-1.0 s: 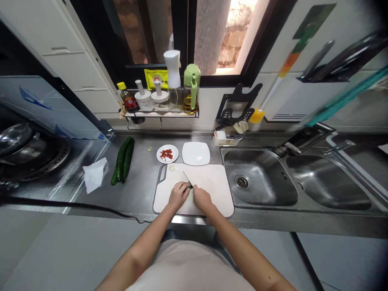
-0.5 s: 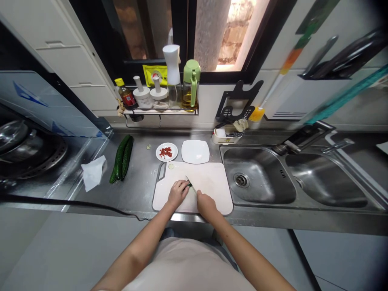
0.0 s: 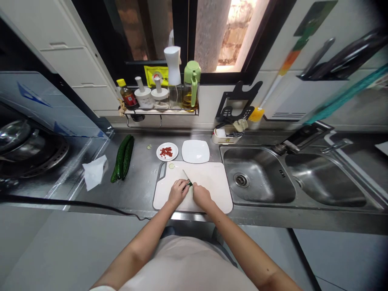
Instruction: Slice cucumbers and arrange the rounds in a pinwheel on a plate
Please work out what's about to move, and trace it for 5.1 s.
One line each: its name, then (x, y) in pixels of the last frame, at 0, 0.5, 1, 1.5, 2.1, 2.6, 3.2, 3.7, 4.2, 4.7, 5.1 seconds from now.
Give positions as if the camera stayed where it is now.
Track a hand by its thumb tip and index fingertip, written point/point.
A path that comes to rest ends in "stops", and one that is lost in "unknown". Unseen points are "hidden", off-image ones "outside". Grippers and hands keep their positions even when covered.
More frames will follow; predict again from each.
kitchen knife with black handle: (192, 184) (197, 191) (202, 188) (206, 188) (206, 189) (208, 188) (209, 188) (211, 186) (208, 184) (200, 185) (195, 185)
thin cucumber round: hidden hidden hidden (198, 181) (195, 180) (174, 169) (174, 166) stops
left hand: (188, 186)/(190, 182) (188, 185)/(190, 181) (187, 183)/(189, 179) (191, 178)/(191, 175) (194, 178)/(194, 178) (174, 168)/(172, 170) (172, 165)/(172, 165) (174, 170)/(175, 170) (181, 181)/(183, 180) (186, 184)/(188, 180) (186, 184)/(189, 181)
right hand: (197, 191)/(194, 187) (205, 200)/(201, 197) (211, 194)/(206, 192) (210, 191)/(205, 184) (210, 192)/(206, 186) (216, 193)/(211, 187) (217, 192)/(213, 187) (215, 191)/(213, 187) (211, 189)/(209, 187) (202, 190)/(202, 189) (200, 191)/(199, 190)

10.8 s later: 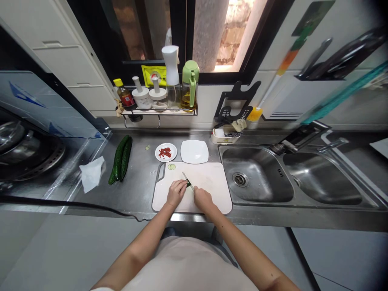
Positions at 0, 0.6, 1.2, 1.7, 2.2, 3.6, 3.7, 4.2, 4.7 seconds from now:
kitchen knife with black handle: (192, 186) (193, 188) (192, 186) (193, 188) (193, 188) (198, 195) (198, 195) (201, 191) (205, 190)
left hand: (186, 185)/(188, 182) (186, 185)/(189, 182) (186, 185)/(188, 182) (186, 185)/(188, 182) (186, 185)/(188, 181) (186, 185)/(188, 181) (186, 185)/(188, 181) (183, 183)/(185, 180) (186, 177)/(187, 176)
right hand: (199, 195)/(195, 192) (201, 197)/(197, 195) (199, 193)/(195, 191) (200, 196)/(197, 194) (200, 195)/(197, 193) (204, 202)/(201, 201) (203, 202)/(201, 200) (208, 198)/(205, 196) (210, 193)/(205, 186)

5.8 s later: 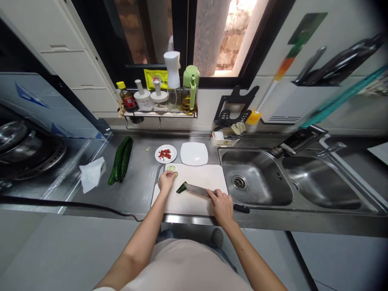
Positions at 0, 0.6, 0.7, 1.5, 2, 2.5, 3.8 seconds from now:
kitchen knife with black handle: (206, 193) (207, 193) (207, 193) (206, 191) (206, 190) (200, 190) (193, 188)
left hand: (176, 173)/(174, 174) (173, 168)/(172, 168) (173, 168)/(172, 167) (173, 172)/(173, 170) (181, 184)/(182, 181) (184, 187)/(187, 183) (184, 188)/(188, 184)
right hand: (213, 197)/(207, 190) (214, 199)/(209, 191) (214, 199)/(210, 191) (213, 197)/(208, 190) (212, 195)/(208, 189) (202, 194)/(202, 195) (198, 196)/(196, 192)

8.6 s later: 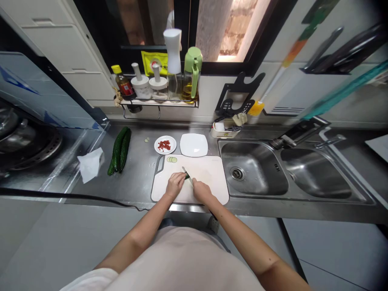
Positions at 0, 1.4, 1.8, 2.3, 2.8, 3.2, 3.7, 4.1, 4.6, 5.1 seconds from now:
kitchen knife with black handle: (191, 180) (189, 177) (190, 179) (194, 185) (191, 179) (192, 180) (199, 183) (201, 180) stops
left hand: (184, 177)/(187, 174) (184, 177)/(187, 174) (184, 177)/(187, 174) (184, 177)/(187, 174) (184, 178)/(187, 174) (184, 177)/(187, 174) (184, 177)/(186, 173) (177, 170)/(178, 166) (190, 173)/(190, 171) (184, 168)/(184, 168)
right hand: (198, 188)/(193, 183) (195, 186)/(191, 181) (197, 188)/(193, 184) (202, 196)/(198, 191) (197, 188)/(193, 184) (198, 189)/(194, 185) (205, 191)/(202, 187) (208, 186)/(203, 179) (208, 184)/(202, 176) (209, 183)/(204, 176)

